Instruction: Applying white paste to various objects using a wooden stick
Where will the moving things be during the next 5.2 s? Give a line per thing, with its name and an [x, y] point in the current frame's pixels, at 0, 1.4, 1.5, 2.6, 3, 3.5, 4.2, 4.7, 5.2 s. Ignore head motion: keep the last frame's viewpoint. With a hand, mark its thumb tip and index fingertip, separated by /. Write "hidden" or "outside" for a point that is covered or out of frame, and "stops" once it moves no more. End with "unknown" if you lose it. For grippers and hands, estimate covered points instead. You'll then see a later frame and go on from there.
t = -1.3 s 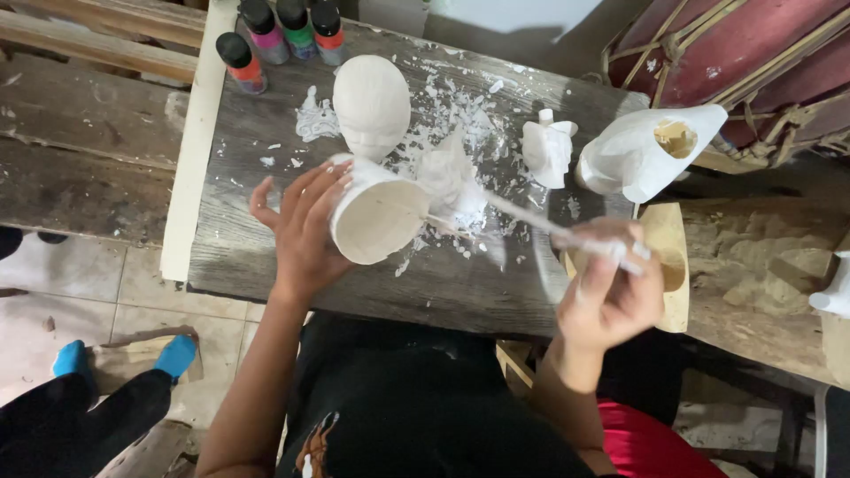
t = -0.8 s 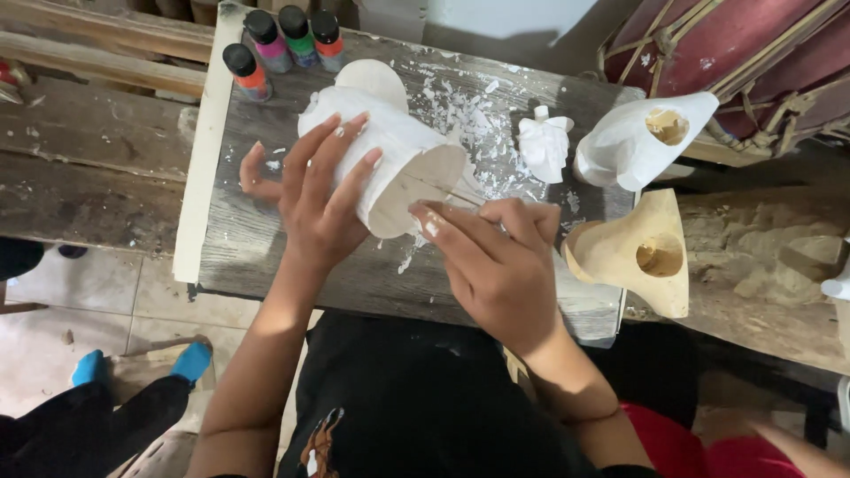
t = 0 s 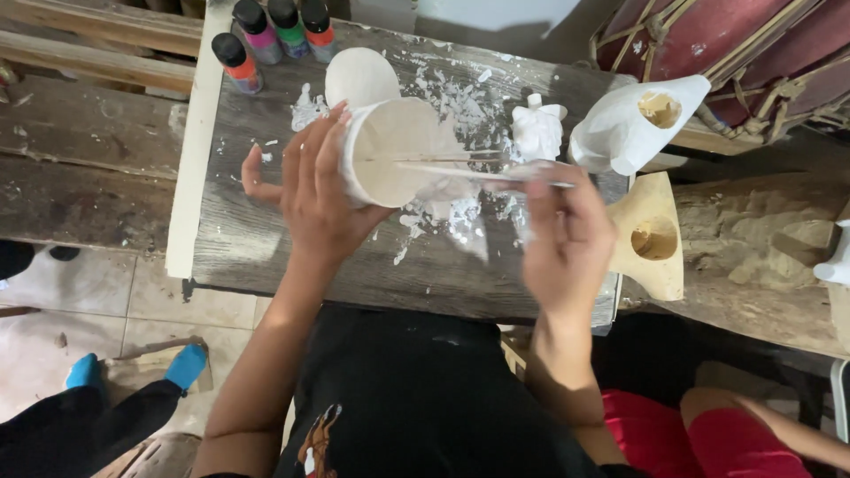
white plastic cup: [389, 153] [320, 165] stops
paste-coated wooden stick: [478, 174] [500, 221] [503, 223] [502, 214] [496, 208] [496, 214] [493, 212] [502, 228] [492, 208]
left hand: [423, 184]/[347, 123] [371, 199]/[279, 145] [373, 200]/[279, 146] [372, 205]/[269, 148] [369, 203]/[270, 147] stops
right hand: [515, 181]/[499, 180] [532, 221]/[520, 226] [536, 224]/[524, 229] [536, 218]/[524, 220] [525, 213]/[512, 215] [524, 217]/[512, 221] [520, 216]/[511, 218] [527, 229]/[514, 234] [519, 212]/[506, 216]

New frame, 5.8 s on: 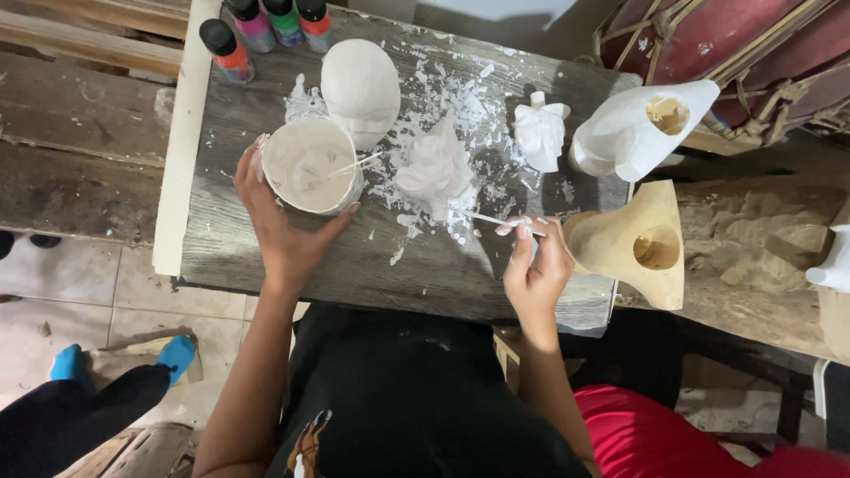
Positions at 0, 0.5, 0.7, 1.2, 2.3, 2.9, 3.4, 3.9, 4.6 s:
white plastic cup: [311, 166] [310, 165] [311, 167] [313, 171] [371, 202] [357, 195] [335, 177] stops
paste-coated wooden stick: [499, 222] [495, 211] [496, 215] [487, 211] hidden [536, 195] [517, 205] [513, 173] [509, 200]
left hand: [357, 204]/[264, 147] [357, 204]/[268, 148] [357, 206]/[269, 148] [354, 206]/[274, 155] [388, 234]/[363, 178] [375, 235]/[319, 156] [370, 223]/[299, 159] stops
right hand: [527, 224]/[515, 229] [523, 216]/[510, 217] [528, 220]/[514, 223] [520, 221]/[508, 220] [405, 207]/[401, 223] [601, 212]/[587, 204] [550, 213]/[541, 212] [549, 176]/[540, 176] [546, 207]/[535, 207]

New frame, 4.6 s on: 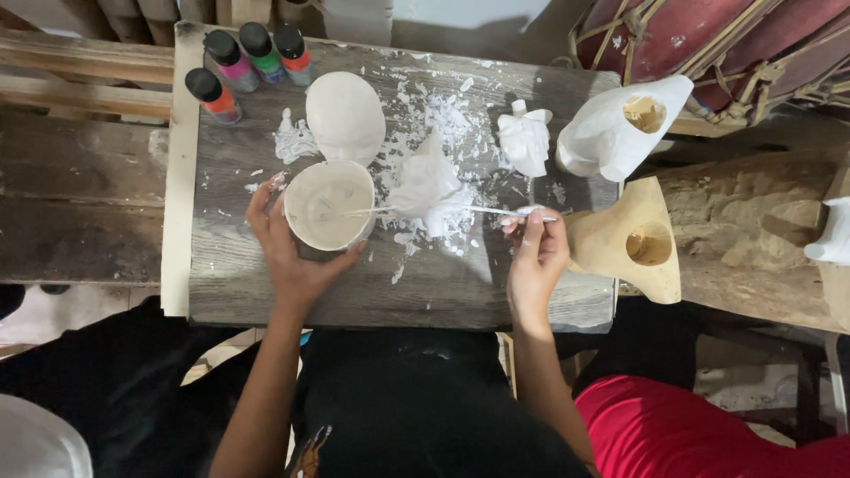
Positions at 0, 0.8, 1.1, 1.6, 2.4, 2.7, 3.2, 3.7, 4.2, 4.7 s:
paste-coated wooden stick: [502, 211] [502, 175] [498, 165] [490, 135] [487, 136] [488, 145] [484, 143] [492, 191] [503, 208] [502, 204]
left hand: [367, 243]/[293, 191] [365, 246]/[288, 191] [366, 248]/[286, 190] [357, 252]/[276, 190] [350, 254]/[275, 189] [349, 255]/[275, 188] [344, 257]/[278, 185] [347, 258]/[290, 183] [352, 259]/[293, 181] [360, 256]/[292, 181]
right hand: [539, 215]/[528, 215] [533, 174]/[521, 174] [530, 164]/[514, 165] [529, 134]/[516, 139] [526, 133]/[514, 141] [531, 146]/[516, 151] [524, 144]/[512, 148] [529, 199]/[517, 200] [540, 220]/[529, 215] [534, 211]/[525, 206]

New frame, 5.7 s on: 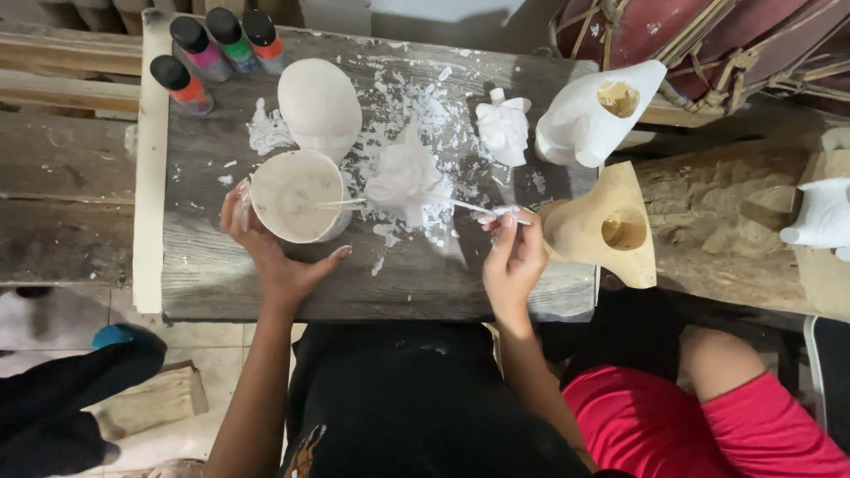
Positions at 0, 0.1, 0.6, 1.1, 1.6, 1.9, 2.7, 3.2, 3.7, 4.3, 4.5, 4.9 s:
paste-coated wooden stick: [485, 210] [485, 212] [490, 209] [491, 214] [468, 226] [477, 225] [447, 238] [451, 232] [448, 233] [452, 239] [446, 228] [442, 221]
left hand: [352, 248]/[242, 192] [350, 249]/[240, 196] [352, 246]/[242, 195] [352, 245]/[251, 191] [349, 249]/[253, 189] [347, 254]/[247, 192] [344, 261]/[254, 196] [340, 266]/[250, 202] [317, 265]/[253, 204] [307, 258]/[250, 201] [306, 259]/[249, 204] [283, 257]/[248, 191]
right hand: [513, 215]/[502, 214] [518, 216]/[506, 215] [523, 215]/[511, 214] [528, 221]/[514, 219] [494, 237]/[481, 239] [505, 239]/[493, 241] [472, 251]/[459, 251] [478, 248]/[466, 248] [470, 247]/[459, 247] [479, 257]/[467, 256] [470, 245]/[459, 246] [469, 229]/[456, 231]

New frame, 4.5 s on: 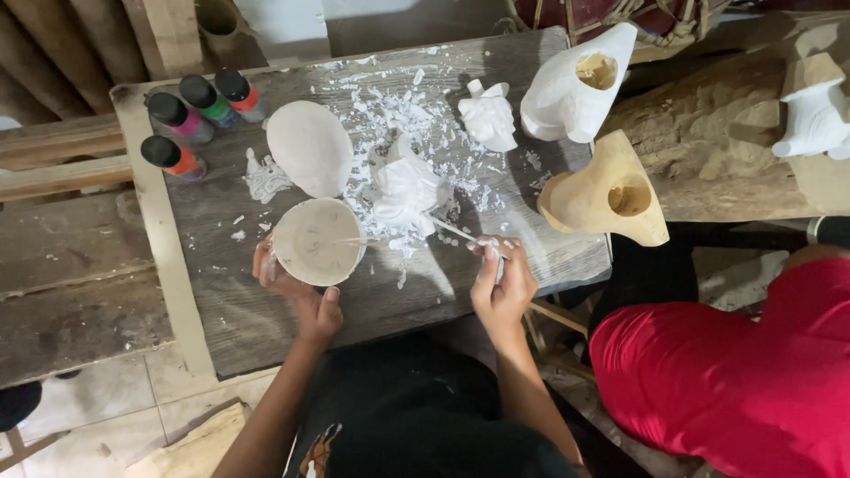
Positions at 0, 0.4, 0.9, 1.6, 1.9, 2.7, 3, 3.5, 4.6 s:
white plastic cup: [319, 242] [319, 242] [319, 242] [319, 242] [319, 242] [319, 242] [319, 242] [321, 241] [394, 268]
paste-coated wooden stick: [465, 235] [462, 228] [456, 182] [468, 188] [454, 151] [467, 163] [463, 171] [475, 193] [427, 277]
left hand: [340, 293]/[274, 256] [322, 300]/[271, 246] [308, 300]/[261, 249] [336, 295]/[262, 251] [334, 296]/[262, 251] [344, 293]/[264, 253] [362, 286]/[268, 248] [368, 261]/[275, 232] [416, 264]/[358, 262]
right hand: [492, 246]/[481, 249] [487, 232]/[475, 236] [490, 171]/[477, 184] [499, 179]/[487, 186] [485, 142]/[472, 150] [499, 151]/[483, 158] [490, 164]/[473, 170] [506, 191]/[490, 196] [451, 306]/[440, 304]

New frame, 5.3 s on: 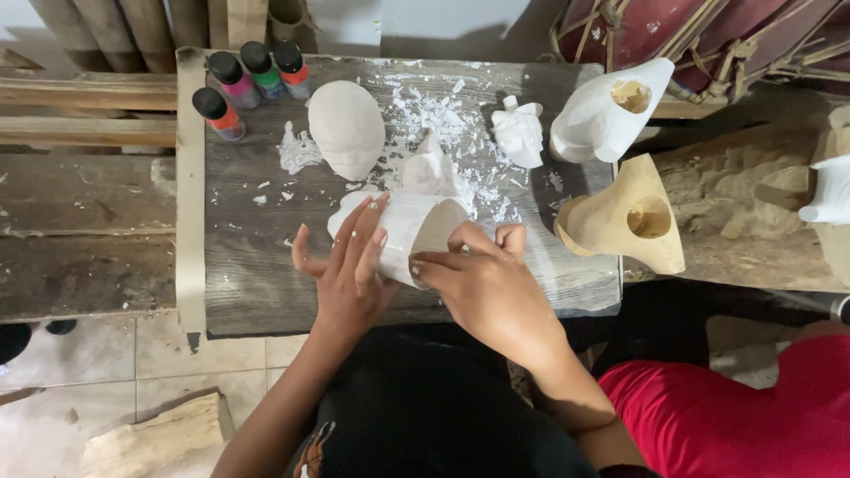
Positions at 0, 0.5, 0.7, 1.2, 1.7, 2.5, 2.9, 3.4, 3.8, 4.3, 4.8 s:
white plastic cup: [405, 235] [406, 226] [392, 221] [342, 211] [361, 220] [329, 231] [328, 230] [328, 230] [332, 230] stops
paste-coated wooden stick: [438, 250] [437, 245] [467, 224] [513, 199] [414, 215] [360, 259] stops
white carved pointed figurine head: [429, 167] [429, 167] [429, 167] [429, 167] [429, 167] [425, 182] [426, 186] [426, 169] [424, 103] stops
left hand: [412, 244]/[386, 229] [426, 251]/[356, 213] [420, 250]/[334, 200] [371, 244]/[290, 204] [386, 259]/[319, 201] [363, 264]/[278, 225] [362, 265]/[300, 218] [363, 270]/[277, 221] [360, 270]/[297, 218] [360, 260]/[271, 216] [363, 258]/[284, 217]
right hand: [430, 273]/[414, 283] [472, 252]/[459, 262] [509, 229]/[500, 227] [564, 207]/[560, 202] [451, 224]/[441, 214] [445, 243]/[436, 116] [446, 244]/[427, 124] [446, 228]/[421, 109] [435, 167]/[423, 33] [430, 164]/[418, 40] [434, 177]/[431, 37]

